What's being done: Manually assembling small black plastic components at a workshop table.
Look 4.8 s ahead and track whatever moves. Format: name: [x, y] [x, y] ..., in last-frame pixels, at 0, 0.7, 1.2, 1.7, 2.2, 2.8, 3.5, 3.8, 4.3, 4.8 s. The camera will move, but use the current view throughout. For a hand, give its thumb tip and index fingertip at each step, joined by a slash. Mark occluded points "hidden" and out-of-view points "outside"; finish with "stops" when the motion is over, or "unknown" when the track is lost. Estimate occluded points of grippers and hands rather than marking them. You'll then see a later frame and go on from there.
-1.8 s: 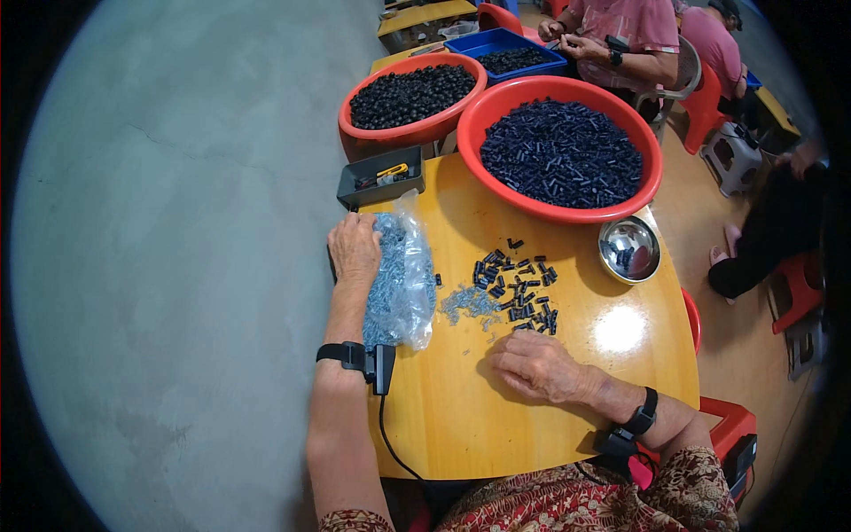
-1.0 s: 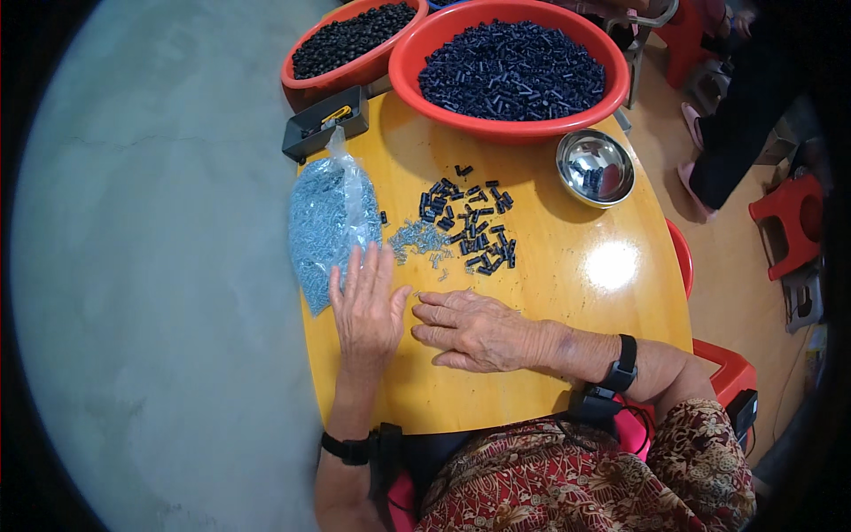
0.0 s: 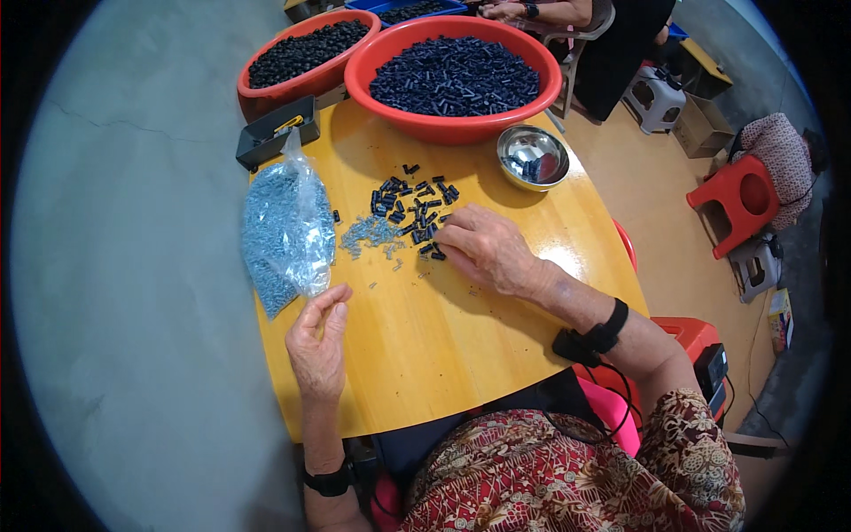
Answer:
small black plastic tube: hidden hidden [418, 309] [440, 325] [448, 348] [441, 343] [449, 333] [446, 332] [451, 331] [454, 331]
left hand: [343, 308]/[337, 287] [381, 314]/[388, 302] [405, 302]/[413, 290] [429, 322]/[432, 314] [440, 354]/[444, 341] [436, 349]/[441, 341] [443, 337]/[449, 328] [439, 335]/[447, 324] [445, 337]/[449, 323] [447, 338]/[446, 328]
right hand: [452, 250]/[449, 244] [429, 250]/[426, 244] [431, 315]/[431, 304] [447, 336]/[446, 318] [454, 361]/[457, 346] [480, 319]/[483, 306] [469, 324]/[470, 316] [461, 335]/[459, 324] [469, 328]/[465, 317] [466, 325]/[459, 320]

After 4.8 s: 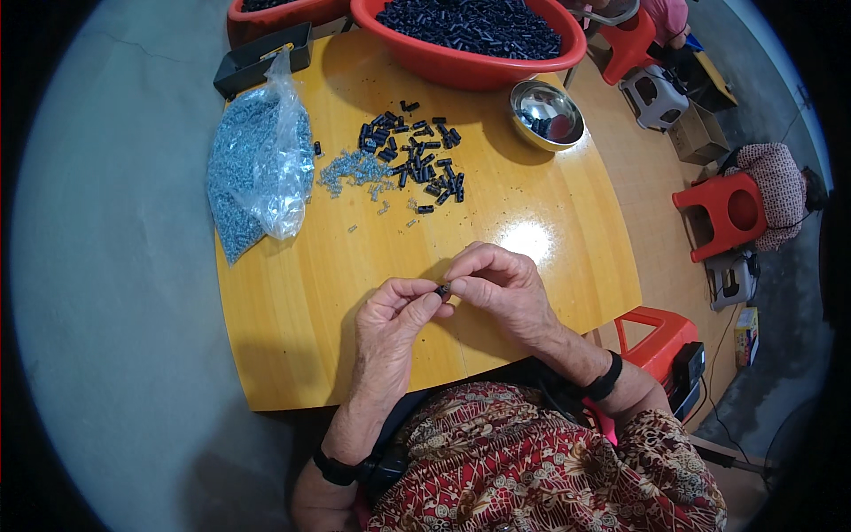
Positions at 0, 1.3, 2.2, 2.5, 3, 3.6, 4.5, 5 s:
right hand: [458, 286]/[450, 279] [452, 298]/[455, 278] [455, 302]/[455, 278] [452, 305]/[453, 278] [448, 305]/[450, 280] stops

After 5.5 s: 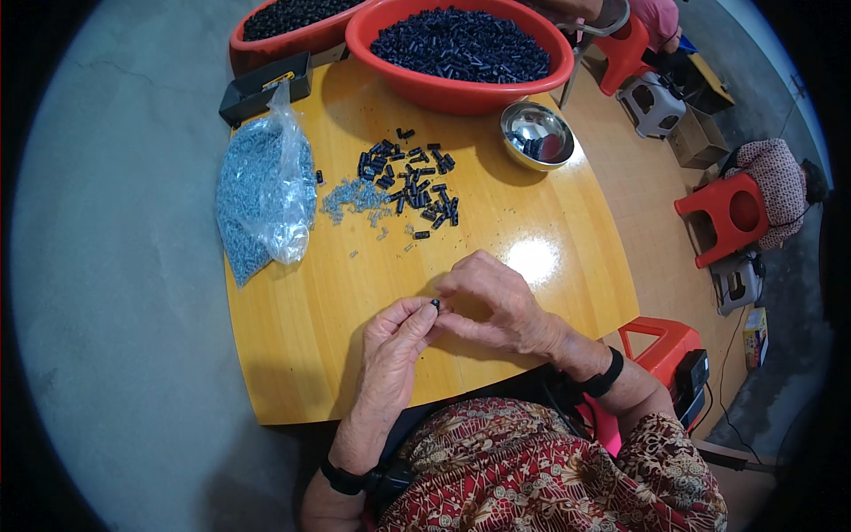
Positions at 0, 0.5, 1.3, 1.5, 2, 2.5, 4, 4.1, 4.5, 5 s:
small black plastic tube: [435, 303] [437, 307] [393, 302] [391, 303] [390, 303] [386, 298] [406, 282] [407, 282] [412, 285] [418, 294]
tiny black plastic insert: hidden hidden hidden hidden hidden hidden [416, 293] [416, 293] [419, 297] [434, 290]
left hand: [427, 308]/[439, 302] [430, 311]/[431, 301] [386, 306]/[383, 299] [382, 308]/[382, 299] [380, 309]/[380, 301] [375, 305]/[375, 297] [401, 291]/[393, 280] [402, 291]/[394, 280] [404, 295]/[398, 282] [410, 304]/[406, 291]
right hand: [444, 316]/[442, 288] [451, 313]/[446, 299] [426, 168]/[428, 162] [420, 162]/[422, 159] [414, 168]/[423, 162] [446, 267]/[448, 258] [430, 304]/[426, 288] [429, 305]/[427, 287] [432, 304]/[432, 291] [451, 290]/[452, 283]

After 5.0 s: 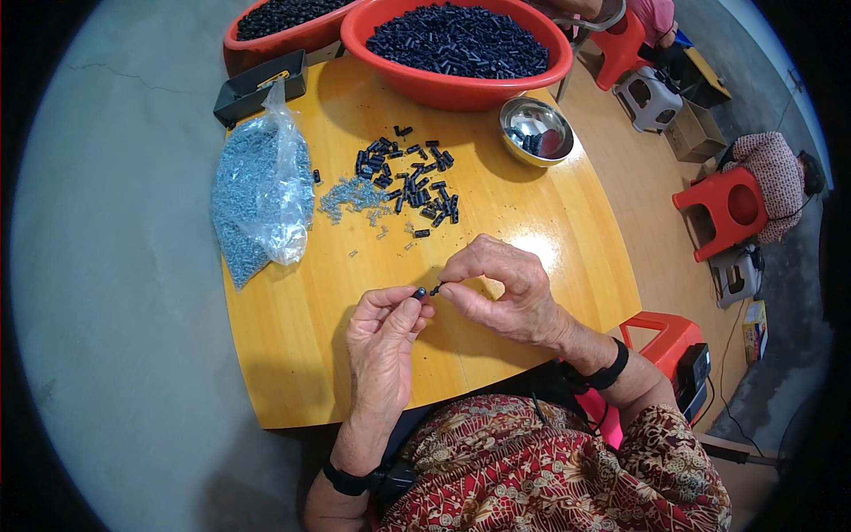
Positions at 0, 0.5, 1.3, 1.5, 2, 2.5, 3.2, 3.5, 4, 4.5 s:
small black plastic tube: [419, 294] [426, 295] [429, 295] [430, 296] [430, 297] [430, 299] [435, 301] [439, 299] [445, 299] [447, 294]
left hand: [410, 304]/[406, 291] [415, 304]/[411, 291] [421, 304]/[418, 294] [423, 305]/[420, 294] [424, 308]/[417, 297] [425, 309]/[418, 298] [430, 308]/[431, 294] [439, 307]/[436, 297] [438, 303]/[441, 294] [436, 299]/[438, 291]
right hand: [452, 290]/[453, 282] [446, 293]/[441, 280] [453, 288]/[449, 277] [452, 289]/[450, 281] [451, 295]/[450, 284] [450, 307]/[450, 296] [450, 303]/[446, 292] [455, 301]/[456, 292] [460, 295]/[463, 288] [455, 313]/[457, 284]

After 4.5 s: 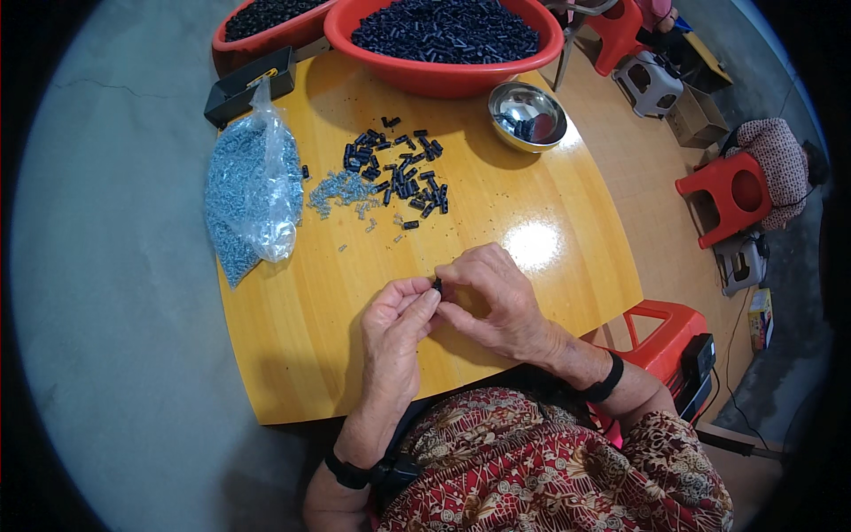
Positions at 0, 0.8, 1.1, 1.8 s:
left hand: [427, 292]/[430, 283] [441, 294]/[447, 287] stops

